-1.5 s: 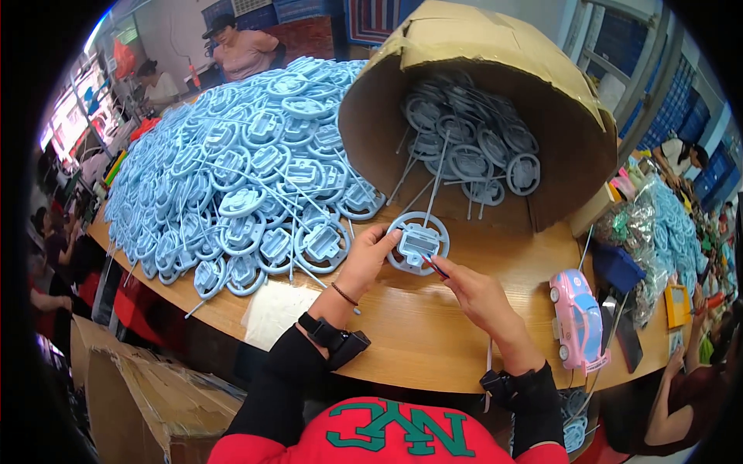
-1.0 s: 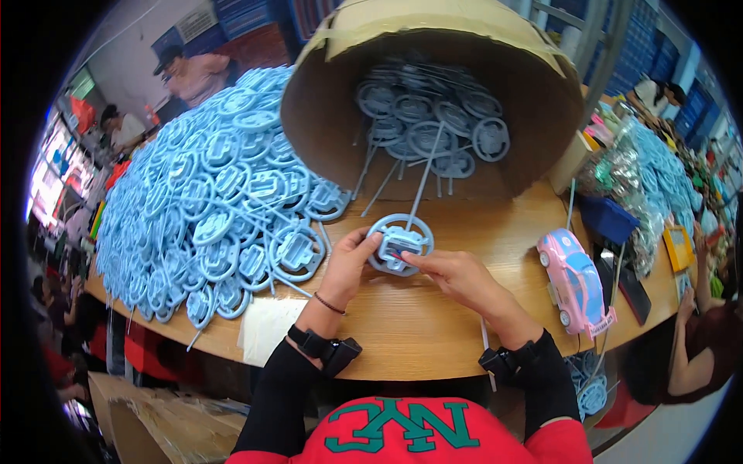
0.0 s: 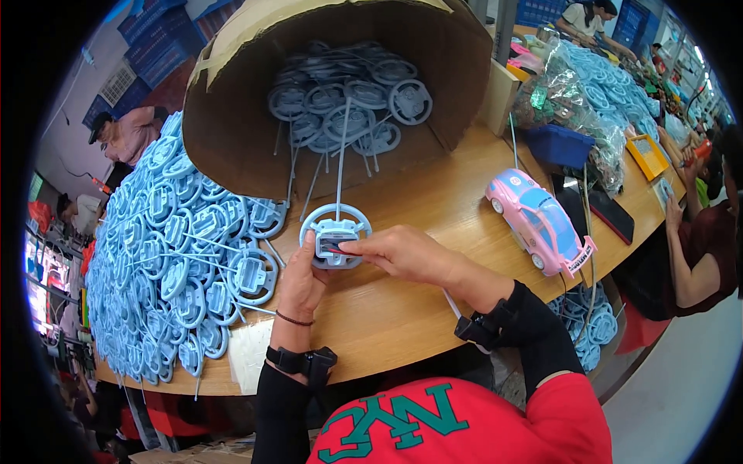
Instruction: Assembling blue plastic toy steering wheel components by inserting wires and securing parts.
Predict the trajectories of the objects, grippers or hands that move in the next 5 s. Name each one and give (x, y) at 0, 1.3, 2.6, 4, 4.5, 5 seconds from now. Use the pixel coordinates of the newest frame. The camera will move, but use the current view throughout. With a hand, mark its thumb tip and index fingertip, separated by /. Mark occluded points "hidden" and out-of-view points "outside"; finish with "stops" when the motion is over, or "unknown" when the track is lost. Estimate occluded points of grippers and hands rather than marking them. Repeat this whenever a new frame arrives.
red and blue probe tool: (337, 247) (359, 251) (378, 217) (378, 229) (348, 243) (352, 245)
blue toy steering wheel: (322, 136) (322, 136) (339, 129) (290, 240) (312, 228) (344, 236)
left hand: (307, 233)/(328, 229) (226, 353)/(210, 312) (367, 147)/(361, 125) (326, 242)/(306, 222) (292, 222)/(302, 216) (320, 230)/(328, 222)
right hand: (366, 259)/(344, 248) (365, 263)/(341, 249) (389, 225)/(379, 213) (384, 235)/(366, 219) (371, 252)/(346, 236) (381, 254)/(356, 242)

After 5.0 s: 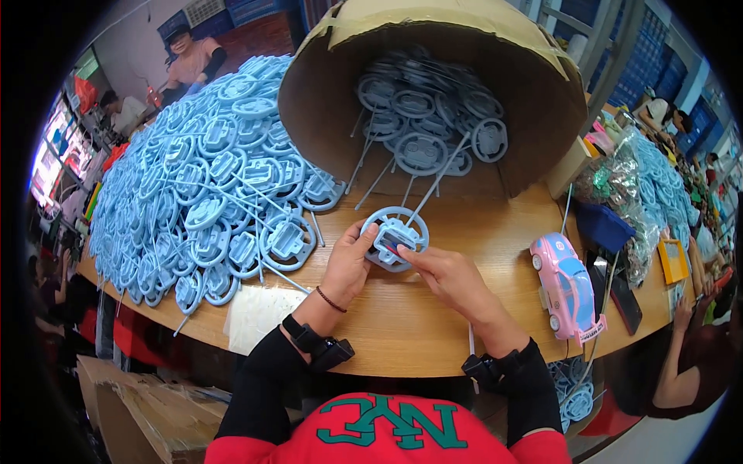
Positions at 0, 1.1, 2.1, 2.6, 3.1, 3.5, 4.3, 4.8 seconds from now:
blue toy steering wheel: (395, 239) (391, 233) (378, 226) (97, 407) hidden hidden hidden hidden
blue toy steering wheel: (420, 153) (420, 153) (420, 153) (420, 153) (420, 153) (429, 151) (392, 220) (397, 238)
left hand: (372, 224)/(380, 220) (362, 220)/(381, 222) (350, 221)/(365, 214) (124, 444)/(82, 384) (376, 170)/(378, 142) (409, 162)/(417, 147) (374, 218)/(381, 212) (380, 225)/(385, 221)

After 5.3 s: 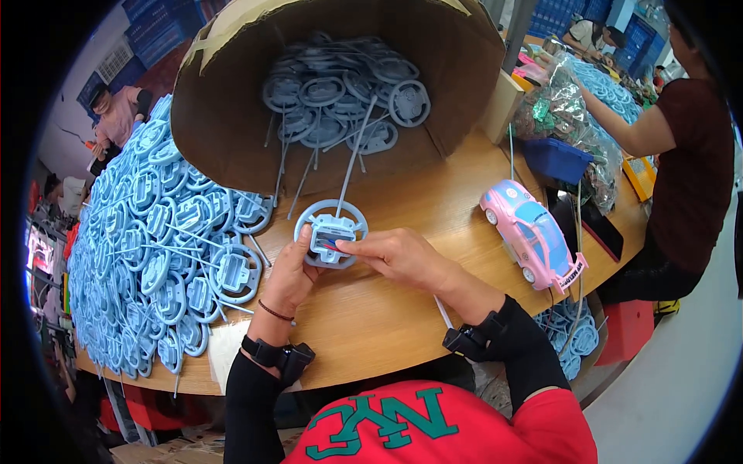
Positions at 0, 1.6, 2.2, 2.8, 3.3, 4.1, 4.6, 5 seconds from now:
red and blue probe tool: (332, 246) (342, 251) (351, 237) (363, 224) (391, 198) (401, 197) (372, 201) (369, 208)
blue toy steering wheel: (331, 234) (117, 407) hidden hidden hidden hidden hidden hidden
blue toy steering wheel: (409, 103) (409, 103) (409, 103) (392, 120) (397, 144) (391, 192) (369, 251) (304, 221)
left hand: (301, 226)/(326, 225) (130, 428)/(109, 398) (314, 149)/(308, 133) (337, 167)/(337, 147) (340, 199)/(340, 172) (313, 240)/(316, 213) (324, 236)/(344, 223) (283, 221)/(295, 214)
right hand: (360, 259)/(339, 246) (357, 261)/(334, 245) (365, 247)/(347, 233) (377, 234)/(363, 221) (390, 209)/(381, 189) (390, 218)/(386, 172) (383, 235)/(371, 187) (378, 222)/(366, 197)

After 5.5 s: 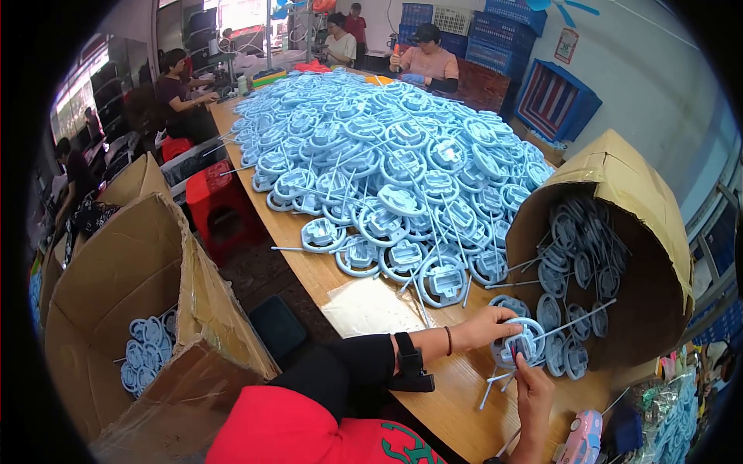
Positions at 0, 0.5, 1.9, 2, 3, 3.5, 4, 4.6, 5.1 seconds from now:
red and blue probe tool: (515, 353) (514, 359) (508, 344) (508, 345) (560, 356) (563, 358) (520, 350) (509, 351) (513, 345)
blue toy steering wheel: (556, 354) (556, 354) (556, 354) (556, 354) (557, 349) (529, 359) (517, 322) (513, 339) (515, 336)
left hand: (521, 329)/(523, 329) (517, 335)/(522, 331) (506, 313)/(513, 324) (507, 312)/(514, 323) (421, 239)/(436, 227) (531, 346)/(534, 347) (511, 304)/(517, 306) (510, 320)/(513, 327) (516, 310)/(518, 329)
right hand: (519, 374)/(520, 356) (520, 377)/(521, 361) (510, 370)/(512, 351) (509, 369)/(512, 351) (549, 370)/(566, 347) (548, 369)/(571, 348) (524, 371)/(526, 353) (512, 374)/(516, 356) (511, 370)/(515, 353)

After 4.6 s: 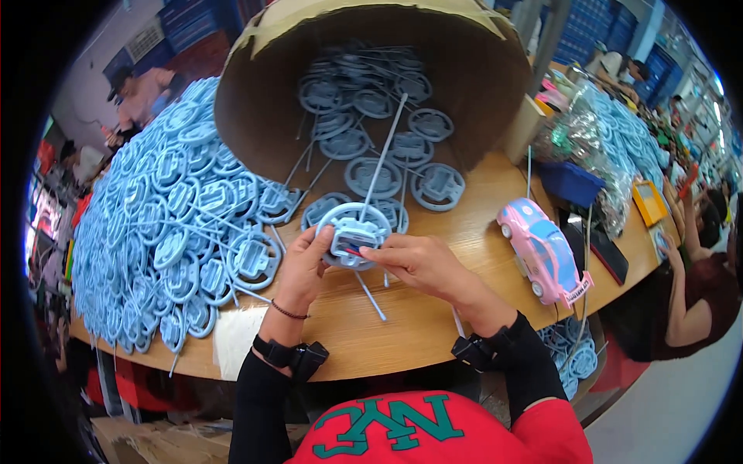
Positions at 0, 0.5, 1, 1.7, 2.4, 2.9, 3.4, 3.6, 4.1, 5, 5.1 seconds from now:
red and blue probe tool: (356, 252) (352, 246) (442, 196) (438, 183) (366, 240) (365, 251) (356, 249) (361, 246) (345, 247) (372, 238) (380, 231)
blue toy steering wheel: (353, 235) (350, 233) (92, 391) hidden hidden hidden hidden hidden hidden hidden hidden
blue toy steering wheel: (438, 186) (438, 186) (440, 187) (409, 215) (355, 228) (360, 236) (356, 233) (358, 232) (247, 245) hidden hidden
left hand: (328, 228)/(343, 226) (319, 218)/(347, 223) (114, 431)/(81, 377) (358, 253)/(365, 232) (333, 222)/(336, 212) (337, 224)/(342, 216) (328, 224)/(340, 220) (328, 219)/(351, 223) (228, 271)/(219, 258) (99, 400)/(94, 419) (120, 425)/(108, 442)
right hand: (386, 264)/(366, 251) (379, 263)/(361, 250) (436, 204)/(440, 188) (424, 218)/(428, 216) (399, 251)/(375, 236) (400, 260)/(372, 249) (385, 262)/(366, 250) (387, 259)/(364, 247) (377, 262)/(358, 250) (398, 253)/(383, 235) (390, 248)/(375, 229)

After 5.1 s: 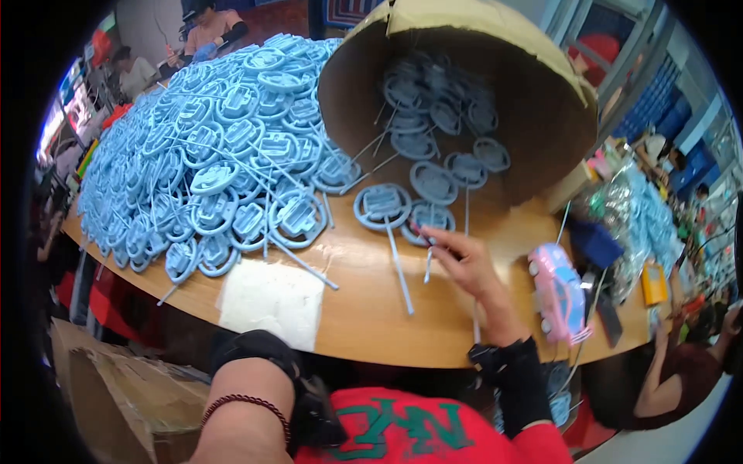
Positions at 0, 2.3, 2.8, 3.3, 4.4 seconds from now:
red and blue probe tool: (423, 233) (431, 239) (423, 240) (445, 232) (425, 236)
right hand: (426, 251)/(418, 230) (444, 256)/(434, 234) (437, 259)/(427, 238) (456, 249)/(447, 227) (439, 249)/(431, 227)

